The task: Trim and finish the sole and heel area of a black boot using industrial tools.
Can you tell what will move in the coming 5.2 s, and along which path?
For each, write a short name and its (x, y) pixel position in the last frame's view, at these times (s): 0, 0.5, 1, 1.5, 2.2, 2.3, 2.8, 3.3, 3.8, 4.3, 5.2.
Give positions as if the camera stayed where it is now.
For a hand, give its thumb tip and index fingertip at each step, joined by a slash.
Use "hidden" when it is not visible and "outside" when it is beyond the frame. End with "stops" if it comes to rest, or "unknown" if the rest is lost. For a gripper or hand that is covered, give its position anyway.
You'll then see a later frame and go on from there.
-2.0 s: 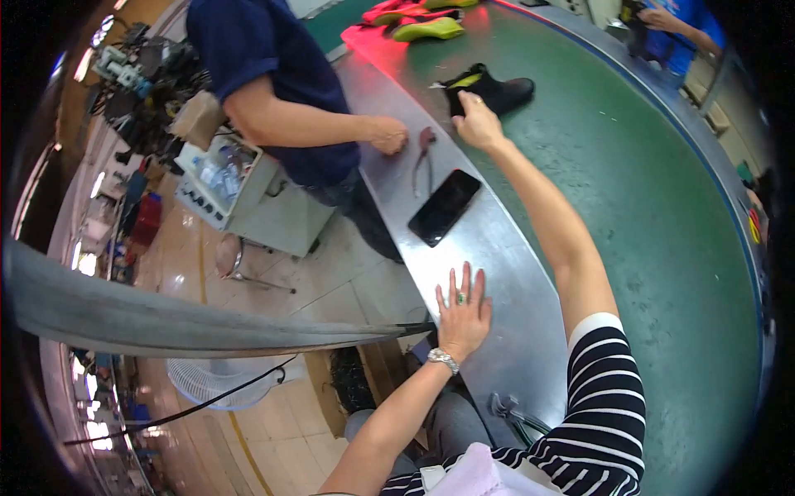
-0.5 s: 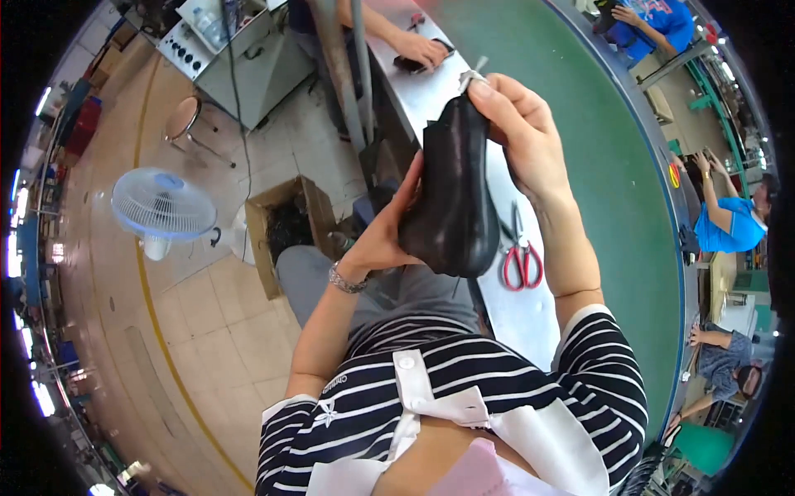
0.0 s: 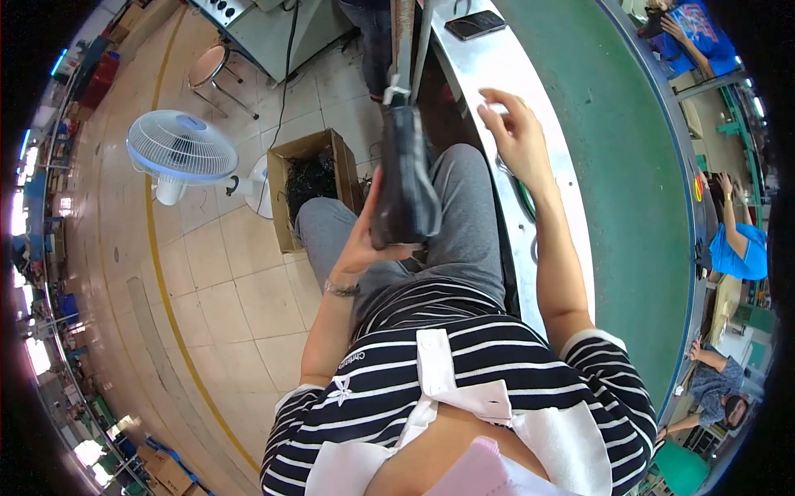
black ankle boot: (404, 180) (355, 243) (395, 230) (398, 233) (396, 229) (397, 226) (399, 224) (398, 229) stops
green-handled lasting pliers: (519, 188) (521, 171) (424, 187) (400, 182) (393, 176) (389, 172) (377, 164) (341, 143) (508, 139) (514, 159) (514, 159)
red-handled scissors: (553, 238) (553, 238) (553, 238) (553, 238) (553, 238) (553, 238) (553, 238) (553, 238) (553, 238) (556, 233) (410, 243)
thin black band: hidden (343, 211) (377, 188) (383, 190) (383, 193) (385, 194) (386, 192) (381, 194) (372, 192) stops
left hand: (408, 258)/(382, 178) (334, 233)/(353, 236) (375, 208)/(352, 191) (363, 168)/(363, 152) (358, 163)/(366, 155) (366, 159)/(369, 154) (365, 165)/(365, 151) (368, 178)/(362, 157) (359, 181)/(360, 153) (361, 178)/(362, 147) (367, 229)/(357, 214)
right hand: (478, 108)/(481, 96) (522, 186)/(531, 167) (435, 203)/(429, 169) (405, 191)/(400, 163) (427, 192)/(401, 158) (428, 192)/(401, 159) (413, 175)/(386, 138) (383, 168)/(355, 116) (503, 159)/(520, 130) (552, 255)/(568, 247) (417, 255)/(438, 281)

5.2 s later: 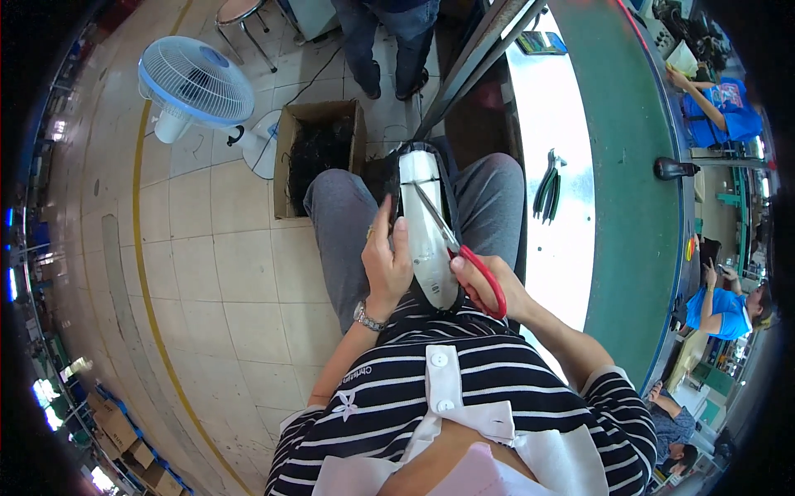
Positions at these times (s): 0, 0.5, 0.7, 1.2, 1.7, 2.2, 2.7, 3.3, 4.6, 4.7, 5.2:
black ankle boot: (427, 227) (433, 241) (433, 239) (428, 225) (462, 137) (482, 155) (468, 156) (480, 170) (458, 162) stops
green-handled lasting pliers: (549, 185) (549, 185) (549, 185) (549, 185) (548, 177) (557, 209) (523, 180) (521, 177) (537, 168) (533, 159) (513, 158)
red-handled scissors: (461, 250) (564, 258) stops
thin black band: (420, 182) (383, 157) (365, 145) (313, 114) hidden hidden hidden hidden hidden hidden hidden
left hand: (403, 221)/(390, 201) (428, 189)/(433, 182) (432, 182)/(434, 177) (298, 122)/(297, 111) (457, 116)/(441, 94) (492, 127)/(472, 125) (495, 118)/(475, 116) (489, 197)/(491, 134) (489, 189)/(493, 145) stops
right hand: (454, 261)/(463, 290) (553, 269)/(567, 266) (560, 272)/(577, 265) (453, 289)/(463, 241) (535, 182)/(560, 176) (553, 203)/(545, 194) (514, 168)/(501, 161) (516, 196)/(521, 168) (526, 156)/(536, 125) (528, 163)/(533, 129) (515, 175)/(520, 135)

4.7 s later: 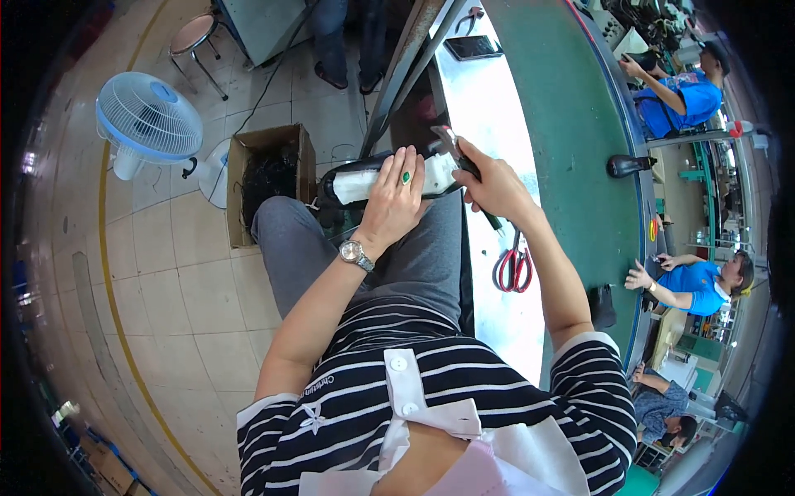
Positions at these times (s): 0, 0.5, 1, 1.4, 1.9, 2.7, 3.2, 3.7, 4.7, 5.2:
black ankle boot: (388, 176) (390, 179) (402, 178) (403, 183) (404, 177) (399, 172) (394, 166) (382, 170) (358, 236) (350, 253)
green-handled lasting pliers: (465, 164) (442, 166) (435, 205) (434, 207) (431, 148) (404, 161) (387, 167) (377, 152) (412, 226) (391, 254)
left hand: (423, 199)/(421, 157) (423, 200)/(421, 160) (391, 166)/(396, 140) (395, 207)/(397, 161) (397, 199)/(395, 160) (392, 198)/(383, 148) (371, 203)/(363, 160) (375, 199)/(344, 142) (375, 260)/(327, 213) (330, 249)/(335, 251)
right hand: (461, 168)/(464, 134) (448, 182)/(450, 141) (437, 213)/(426, 187) (435, 218)/(430, 187) (434, 180)/(432, 132) (422, 183)/(418, 130) (406, 188)/(399, 139) (392, 177)/(396, 129) (432, 235)/(418, 201) (421, 251)/(393, 217)

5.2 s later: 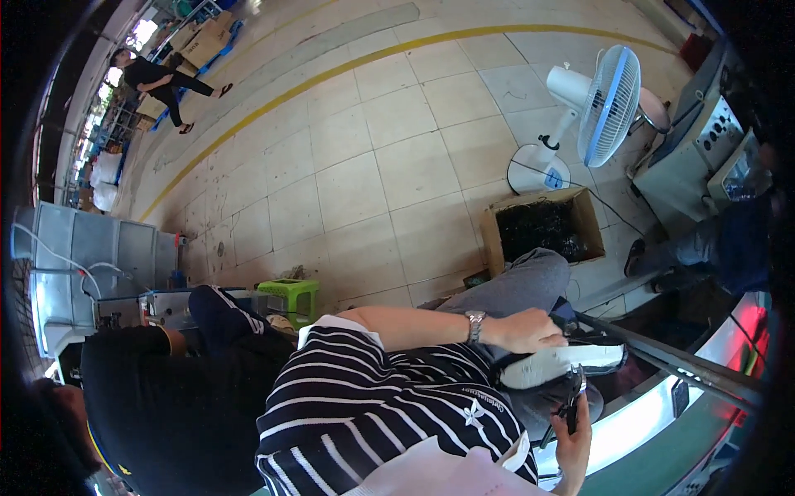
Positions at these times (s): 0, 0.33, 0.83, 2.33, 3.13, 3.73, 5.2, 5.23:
green-handled lasting pliers: (573, 402) (568, 366) (571, 384) (601, 362) (581, 386) (555, 393) (561, 398) (562, 399)
left hand: (565, 346)/(554, 344) (539, 356)/(542, 344) (563, 343)/(564, 338) (573, 361)/(579, 340) (565, 340)/(567, 343) (558, 354)/(566, 343) (537, 345)/(545, 353) (536, 347)/(542, 355)
right hand: (562, 417)/(584, 387) (566, 412)/(571, 369) (542, 414)/(559, 374) (582, 383)/(609, 350) (562, 412)/(583, 380) (541, 419)/(545, 381) (544, 424)/(535, 382) (541, 421)/(530, 379)

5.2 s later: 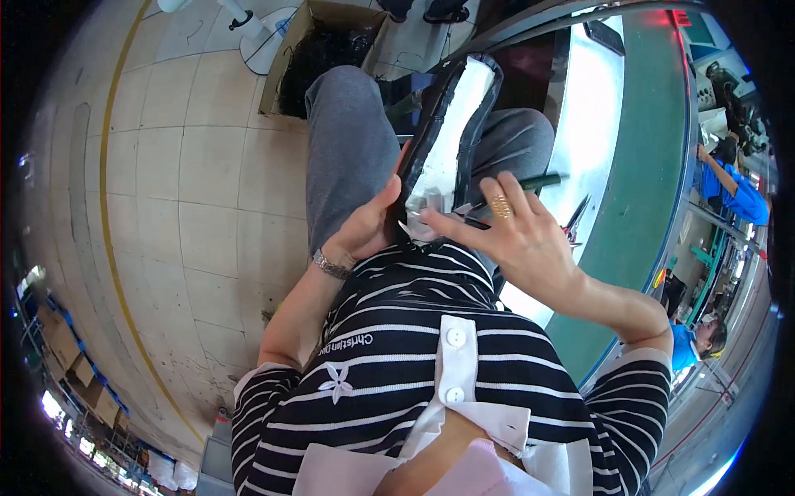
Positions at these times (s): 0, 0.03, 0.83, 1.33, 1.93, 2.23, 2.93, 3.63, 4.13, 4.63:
black ankle boot: (447, 151) (448, 151) (439, 147) (431, 144) (452, 146) (498, 119) (600, 210) (596, 263) (593, 272) (593, 272)
green-handled lasting pliers: (462, 213) (464, 215) (429, 227) (464, 203) (573, 190) (569, 185) (619, 192) stops
left hand: (393, 175)/(420, 158) (396, 175)/(421, 162) (428, 242)/(423, 215) (423, 233)/(430, 202) (468, 195)/(448, 118) (477, 198)/(485, 76) (650, 315)/(681, 258) (747, 355)/(728, 376) unknown
right hand: (499, 223)/(428, 214) (493, 223)/(421, 217) (451, 238)/(407, 205) (456, 219)/(421, 170) (547, 193)/(575, 172) (554, 200)/(570, 181) (574, 242)/(577, 231) (590, 257)/(584, 272) (580, 263)/(575, 277) (644, 125)/(661, 121)

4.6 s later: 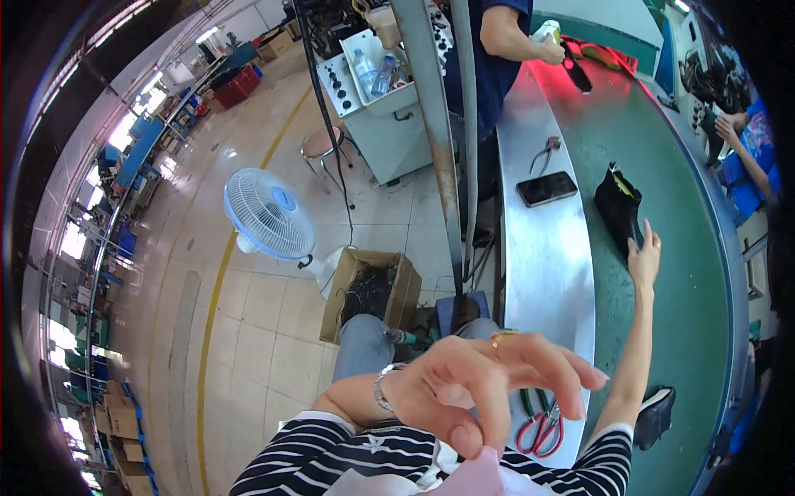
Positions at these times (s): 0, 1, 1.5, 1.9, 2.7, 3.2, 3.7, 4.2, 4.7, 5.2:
black ankle boot: (620, 213) (598, 330) (430, 367) (367, 348) (375, 374) (372, 372) (371, 375) (375, 375) (379, 376) (383, 374)
green-handled lasting pliers: (534, 399) (534, 399) (534, 399) (528, 368) (432, 362) (389, 347) (391, 348) (351, 297) (360, 322) (425, 320)
left hand: (437, 468)/(478, 465) (483, 380)/(497, 304) (414, 416)/(420, 337) (344, 364)/(356, 357) (374, 346)/(370, 318) (387, 316)/(397, 302) (384, 318)/(395, 305) (388, 315)/(397, 302) (385, 319)/(393, 300) (390, 330)/(388, 297)
right hand: (633, 241)/(647, 220) (651, 307)/(650, 300) (471, 329)/(468, 309) (536, 362)/(557, 344) (442, 368)/(457, 334) (400, 345)/(414, 319) (407, 359)/(415, 324) (393, 325)/(390, 278) (407, 336)/(391, 294) (449, 333)/(461, 292)

